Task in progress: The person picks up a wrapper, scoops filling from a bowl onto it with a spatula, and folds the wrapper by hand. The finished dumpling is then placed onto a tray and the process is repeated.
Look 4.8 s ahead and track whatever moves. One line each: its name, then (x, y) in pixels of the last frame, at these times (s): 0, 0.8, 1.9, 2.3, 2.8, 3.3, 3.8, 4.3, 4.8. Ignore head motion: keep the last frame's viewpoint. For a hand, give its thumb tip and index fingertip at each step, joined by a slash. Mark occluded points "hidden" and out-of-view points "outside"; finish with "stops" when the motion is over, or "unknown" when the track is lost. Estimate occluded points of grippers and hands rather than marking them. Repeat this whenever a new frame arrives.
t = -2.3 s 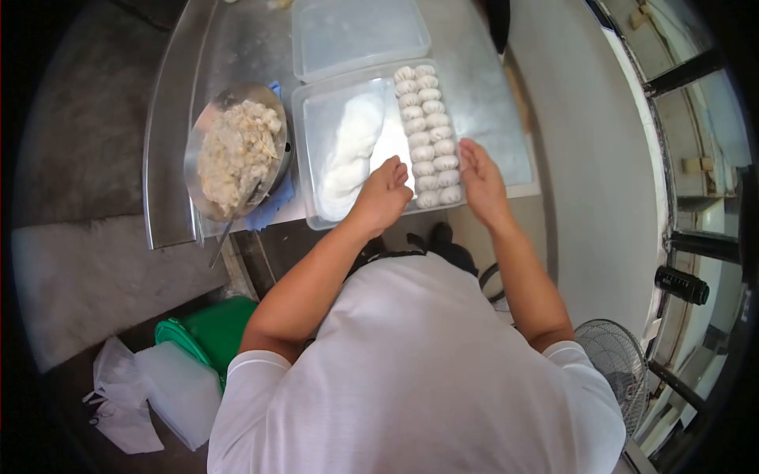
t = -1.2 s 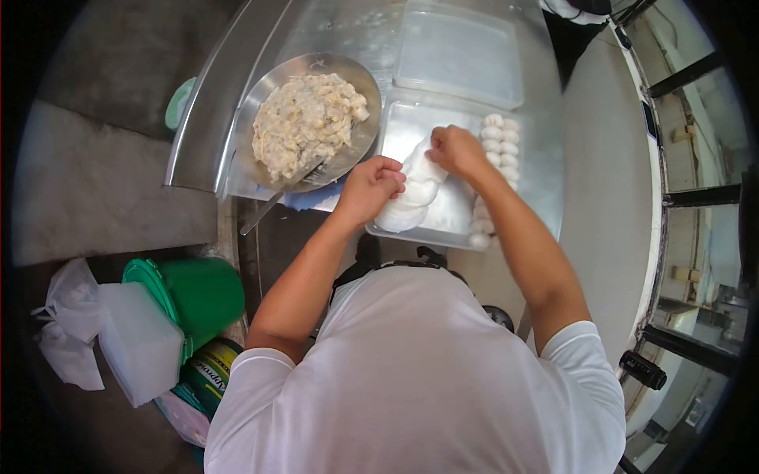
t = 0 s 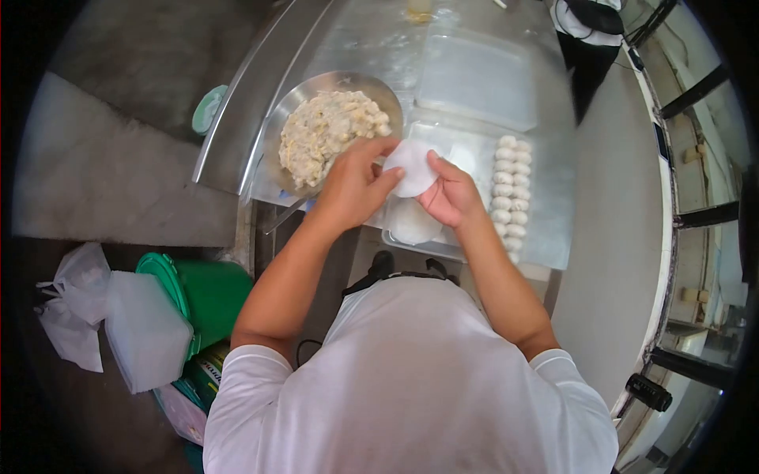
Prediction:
metal spatula: (296, 206) (330, 173) (361, 189) (372, 182) (312, 184) (307, 193) stops
round white dumpling wrapper: (410, 168) (414, 177) (413, 166) (410, 170) (420, 173) (400, 175) (400, 196) (416, 194) (409, 188)
left hand: (401, 172)/(397, 151) (328, 175)/(342, 152) (332, 208)/(348, 189) (335, 206)/(357, 185) (301, 197)/(311, 178) (368, 159)/(383, 158) (413, 204)/(410, 148) (445, 211)/(441, 167) (430, 197)/(428, 166)
right hand: (437, 145)/(405, 145) (431, 149)/(410, 155) (423, 141)/(407, 144) (426, 142)/(403, 147) (432, 146)/(413, 149) (403, 189)/(402, 162) (428, 205)/(441, 150) (448, 211)/(459, 160) (440, 204)/(449, 176)

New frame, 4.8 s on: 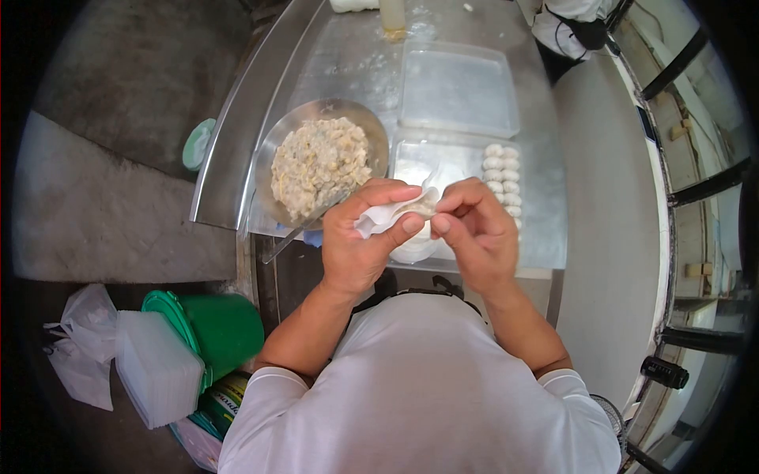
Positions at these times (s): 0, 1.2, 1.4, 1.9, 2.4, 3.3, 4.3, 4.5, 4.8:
round white dumpling wrapper: (397, 214) (397, 216) (395, 206) (406, 199) (415, 201) (428, 198) (314, 186) (304, 183) (292, 185)
left hand: (418, 221)/(413, 191) (425, 225)/(415, 197) (418, 215)/(407, 189) (426, 211)/(415, 179) (432, 216)/(426, 183) (431, 211)/(428, 190) (309, 187)/(309, 173) (293, 181)/(296, 171) (285, 182)/(287, 175)
right hand: (428, 227)/(434, 199) (433, 217)/(430, 209) (436, 213)/(433, 204) (436, 209)/(434, 202) (445, 201)/(444, 193) (447, 206)/(448, 199) (314, 181)/(318, 175) (302, 179)/(307, 175) (291, 178)/(295, 173)

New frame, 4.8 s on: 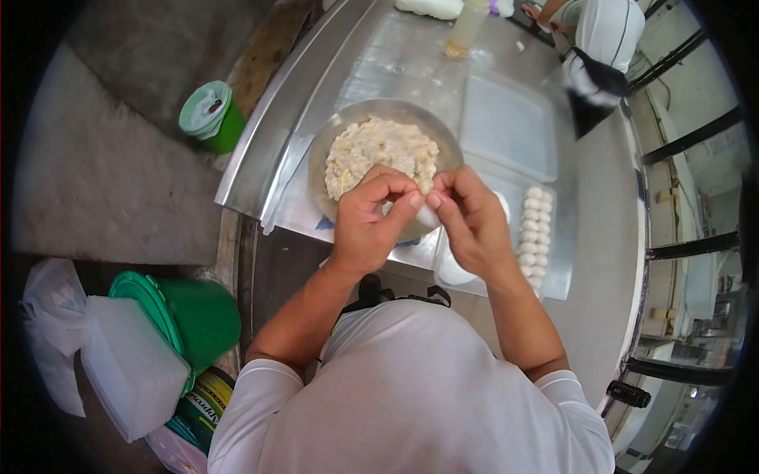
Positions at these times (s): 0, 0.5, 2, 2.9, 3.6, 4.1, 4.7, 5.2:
metal spatula: (364, 235) (364, 235) (364, 235) (364, 235) (364, 235) (359, 226) (353, 211) (369, 217)
round white dumpling wrapper: (427, 204) (411, 208) (554, 233) (557, 224) (510, 227) (443, 211) (424, 187) (427, 182)
left hand: (417, 197)/(418, 189) (384, 171)/(390, 172) (560, 243)/(555, 220) (558, 233)/(559, 216) (507, 222)/(502, 208) (425, 208)/(416, 205) (326, 231)/(331, 216) (345, 234)/(353, 218)
right hand: (431, 196)/(433, 192) (419, 198)/(424, 196) (569, 227)/(555, 241) (578, 218)/(554, 234) (522, 215)/(507, 214) (463, 202)/(449, 201) (434, 172)/(426, 173) (438, 166)/(429, 166)

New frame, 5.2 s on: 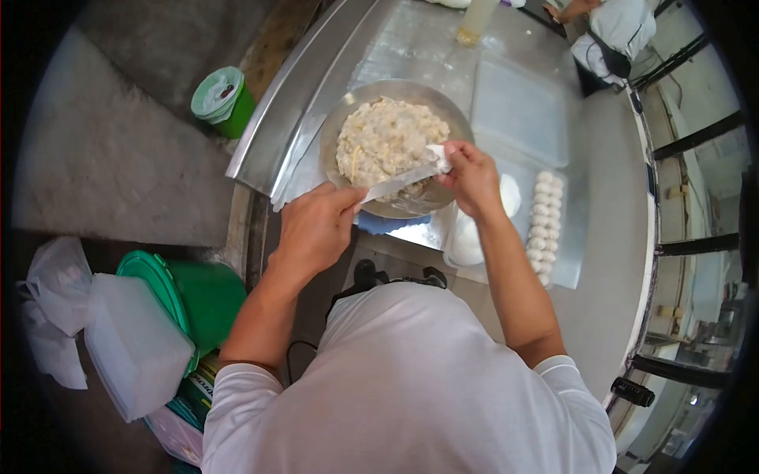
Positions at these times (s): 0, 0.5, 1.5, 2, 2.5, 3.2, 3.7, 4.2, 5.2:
metal spatula: (379, 190) (375, 193) (368, 198) (368, 198) (368, 198) (368, 198) (379, 201) (381, 209) (399, 222)
round white dumpling wrapper: (438, 159) (416, 164) hidden hidden hidden hidden hidden hidden hidden
round white dumpling wrapper: hidden hidden (507, 193) (504, 194) (526, 173) (509, 194) (486, 200) (472, 210) (460, 206)
left hand: (355, 203)/(363, 188) (389, 165)/(388, 148) (272, 114)/(286, 98) (461, 227)/(460, 213) (498, 228)/(490, 210) (511, 179)/(511, 175) (373, 220)/(379, 198) (373, 228)/(383, 208) (386, 233)/(396, 214)
right hand: (448, 143)/(440, 144) (436, 138)/(418, 142) (520, 196)/(521, 192) (503, 203)/(502, 195) (538, 155)/(534, 151) (533, 168)/(490, 163) (493, 182)/(482, 184) (485, 186)/(468, 191) (477, 181)/(456, 181)

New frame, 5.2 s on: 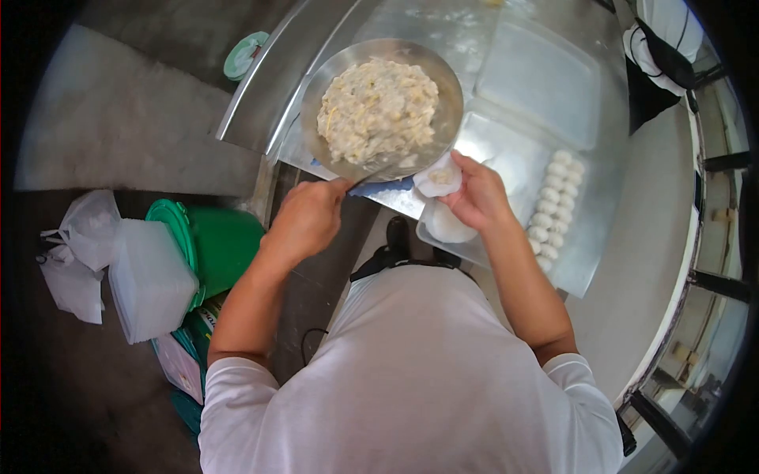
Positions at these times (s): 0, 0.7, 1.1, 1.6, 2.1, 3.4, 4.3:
metal spatula: (356, 185) (402, 187) (350, 181) (365, 188) (347, 174) stops
round white dumpling wrapper: (438, 175) (447, 183) (454, 187) (440, 182) (446, 182) (450, 179) (477, 239)
left hand: (332, 195)/(349, 177) (361, 201)/(383, 186) (333, 191)/(346, 175) (339, 200)/(351, 189) (336, 180)/(351, 163) (437, 164)/(442, 160) (509, 273)/(521, 216)
right hand: (456, 148)/(435, 147) (470, 154)/(442, 157) (472, 161)/(450, 163) (455, 155)/(435, 157) (462, 157)/(440, 158) (471, 159)/(452, 152) (518, 274)/(539, 215)

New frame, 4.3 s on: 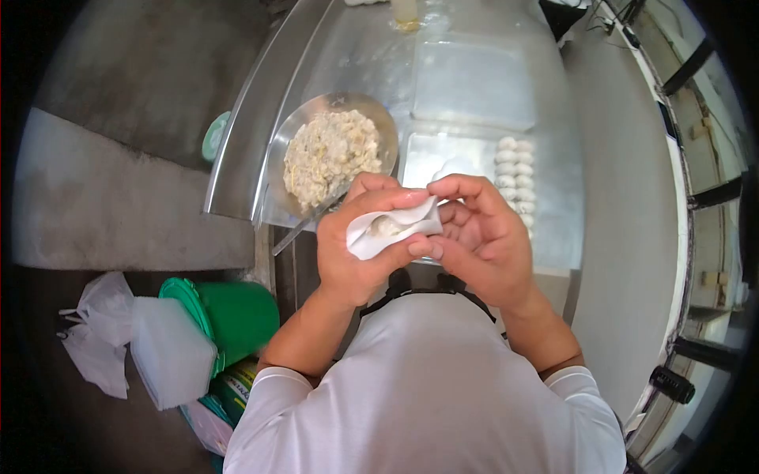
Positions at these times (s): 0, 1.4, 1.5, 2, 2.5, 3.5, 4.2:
round white dumpling wrapper: (393, 228) (278, 245) (284, 247) (352, 256) (364, 250) (364, 239) (379, 234)
left hand: (431, 247)/(419, 195) (302, 257)/(291, 228) (310, 260)/(299, 231) (383, 270)/(376, 246) (393, 259)/(382, 235) (382, 249)/(374, 225) (388, 244)/(387, 222)
right hand: (433, 244)/(433, 188) (307, 239)/(302, 227) (315, 245)/(310, 233) (393, 253)/(387, 244) (408, 258)/(401, 248) (395, 246)/(391, 236) (401, 232)/(398, 221)

